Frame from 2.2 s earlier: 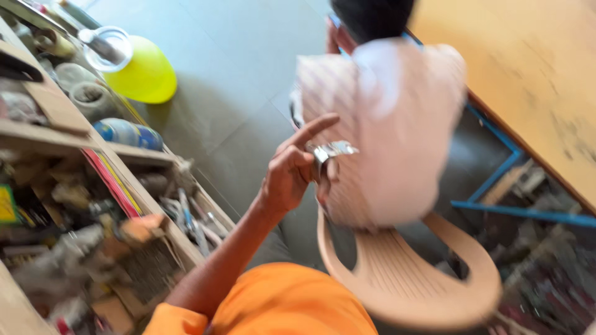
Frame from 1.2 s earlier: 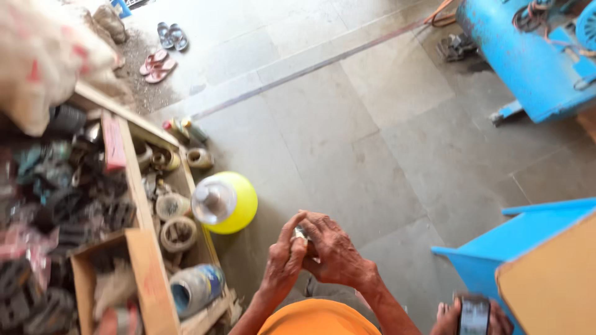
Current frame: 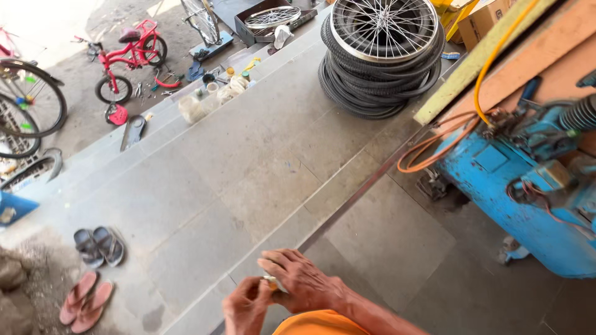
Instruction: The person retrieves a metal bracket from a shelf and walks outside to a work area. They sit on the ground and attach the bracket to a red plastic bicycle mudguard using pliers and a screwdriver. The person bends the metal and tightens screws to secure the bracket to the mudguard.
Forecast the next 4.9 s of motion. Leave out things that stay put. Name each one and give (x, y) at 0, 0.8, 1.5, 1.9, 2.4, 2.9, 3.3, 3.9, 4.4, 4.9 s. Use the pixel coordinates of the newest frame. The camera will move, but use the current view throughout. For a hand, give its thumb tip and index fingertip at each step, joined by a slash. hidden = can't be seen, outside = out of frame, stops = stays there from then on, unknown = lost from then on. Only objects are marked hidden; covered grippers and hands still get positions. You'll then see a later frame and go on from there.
shiny metal bracket: (271, 282) (215, 76) outside outside outside outside outside outside outside (46, 50)
left hand: (264, 279)/(264, 277) (210, 75)/(212, 77) outside/(159, 5) outside outside outside outside outside/(70, 4) outside/(44, 12) (41, 46)/(45, 59)
right hand: (268, 296)/(261, 259) (210, 82)/(213, 61) outside outside outside outside outside outside outside (138, 47)/(143, 47)

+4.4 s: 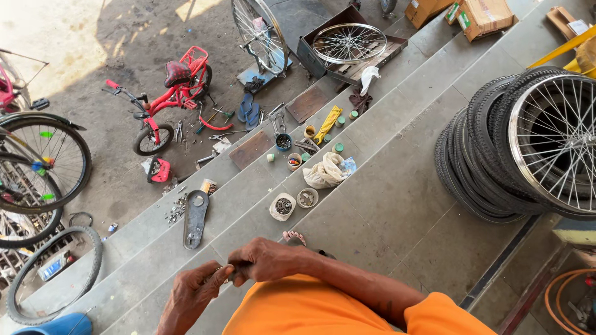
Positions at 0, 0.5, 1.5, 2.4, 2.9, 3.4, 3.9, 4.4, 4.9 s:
shiny metal bracket: (231, 273) (191, 294) (170, 251) hidden hidden (173, 137) (183, 138) (172, 145) (165, 127)
left hand: (230, 268)/(219, 288) (186, 294)/(190, 310) (166, 243)/(168, 258) (157, 169)/(155, 181) unknown
right hand: (237, 277)/(231, 275) (301, 240)/(300, 230) (267, 196)/(270, 196) (245, 174)/(248, 175) (249, 157)/(251, 159) (269, 140)/(271, 143) (259, 130)/(262, 132) (228, 104)/(231, 103) (215, 104)/(220, 105)

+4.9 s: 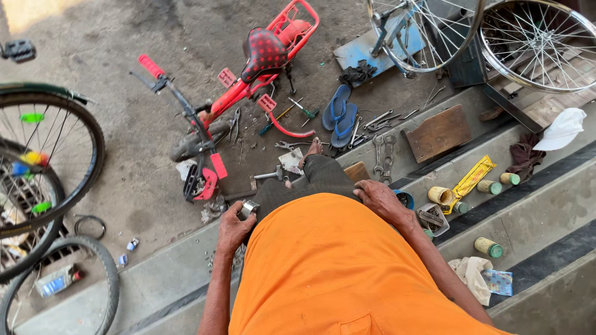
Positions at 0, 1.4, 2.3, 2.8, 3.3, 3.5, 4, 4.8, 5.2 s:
shiny metal bracket: (248, 209) (285, 158) (288, 113) (299, 125) (293, 132) (292, 135) (298, 138) (304, 159) (306, 158)
red plastic bicycle mudguard: (287, 131) (287, 131) (281, 117) (306, 120) (292, 131) (291, 134) (297, 133) (300, 150) (303, 149)
left hand: (254, 214)/(248, 210) (290, 159)/(289, 160) (288, 119)/(286, 109) (303, 131)/(296, 121) (297, 137)/(283, 126) (294, 139)/(278, 127) (301, 143)/(289, 128) (300, 158)/(298, 152) (302, 156)/(299, 149)
right hand: (356, 192)/(358, 187) (355, 135)/(354, 140) (290, 129)/(289, 127) (315, 128)/(310, 124) (305, 139)/(299, 134) (305, 141)/(299, 136) (306, 135)/(298, 132) (309, 156)/(301, 145) (309, 161)/(306, 144)

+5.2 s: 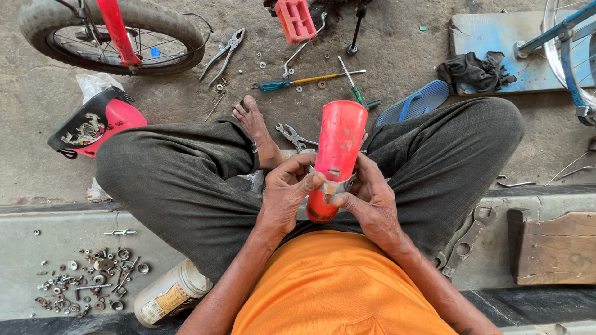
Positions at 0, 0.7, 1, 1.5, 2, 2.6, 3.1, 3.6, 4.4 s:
shiny metal bracket: (332, 187) (336, 194) (339, 196) (342, 220) (335, 242) (326, 239) (322, 198) (339, 139) (322, 134)
red plastic bicycle mudguard: (335, 163) (340, 169) (343, 170) (352, 188) (349, 204) (340, 201) (332, 176) (336, 143) (320, 142)
left hand: (323, 179)/(323, 157) (325, 191)/(326, 170) (326, 194)/(327, 172) (327, 209)/(326, 197) (316, 225)/(315, 220) (310, 223)/(309, 213) (304, 184)/(305, 176) (313, 127)/(312, 122) (320, 156)/(306, 107)
right hand: (336, 200)/(345, 153) (347, 201)/(345, 163) (348, 203)/(346, 167) (363, 211)/(351, 192) (366, 213)/(345, 211) (351, 212)/(330, 208) (353, 188)/(331, 186) (366, 145)/(349, 149) (365, 144)/(352, 135)

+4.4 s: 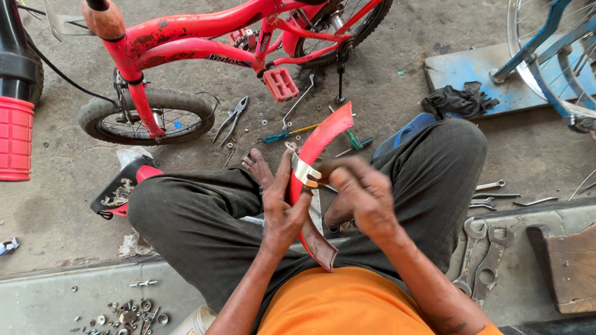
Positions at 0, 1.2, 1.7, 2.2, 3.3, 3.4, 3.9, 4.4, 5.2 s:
shiny metal bracket: (304, 170) (311, 176) (363, 197) (380, 205) (359, 184) (357, 185) (352, 176) (343, 178) (349, 184)
red plastic bicycle mudguard: (303, 177) (315, 200) (368, 208) (399, 217) (370, 195) (371, 194) (365, 175) (354, 172) (362, 175)
left hand: (305, 189)/(287, 150) (319, 174)/(316, 158) (376, 200)/(381, 185) (402, 216)/(405, 200) (377, 182)/(380, 169) (376, 182)/(381, 165) (361, 177)/(359, 155) (349, 184)/(338, 154) (352, 190)/(339, 159)
right hand: (338, 173)/(328, 168) (347, 187)/(336, 163) (396, 216)/(352, 179) (418, 229)/(389, 196) (391, 202)/(374, 169) (388, 203)/(377, 182) (367, 182)/(370, 151) (341, 209)/(376, 147) (357, 197)/(382, 153)

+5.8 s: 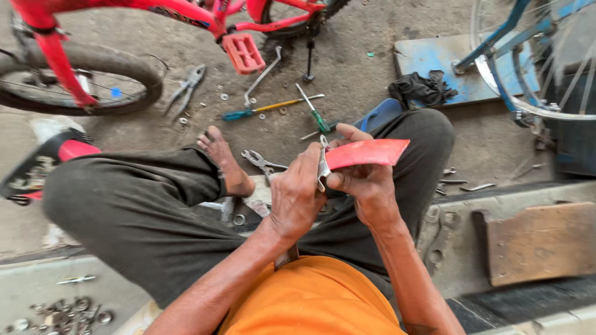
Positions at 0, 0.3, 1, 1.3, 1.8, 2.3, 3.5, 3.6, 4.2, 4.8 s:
shiny metal bracket: (323, 165) (320, 169) (295, 181) (298, 182) (299, 184) (297, 188) (321, 191) (320, 193) (283, 179) (326, 211)
red plastic bicycle mudguard: (339, 160) (334, 165) (303, 173) (307, 171) (309, 173) (306, 177) (335, 179) (335, 181) (305, 183) (358, 193)
left hand: (324, 178)/(319, 141) (322, 184)/(317, 142) (319, 131)/(340, 139) (321, 137)/(342, 144) (319, 140)/(337, 146) (316, 165)/(323, 146) (336, 152)/(345, 159) (335, 154)/(343, 163) (299, 138)/(329, 163) (319, 185)/(345, 158)
right hand: (330, 183)/(345, 129) (331, 187)/(343, 130) (308, 184)/(316, 149) (310, 183)/(316, 159) (297, 207)/(310, 166) (292, 206)/(301, 178) (316, 200)/(326, 182) (313, 195)/(320, 187) (298, 202)/(295, 186) (299, 210)/(294, 201)

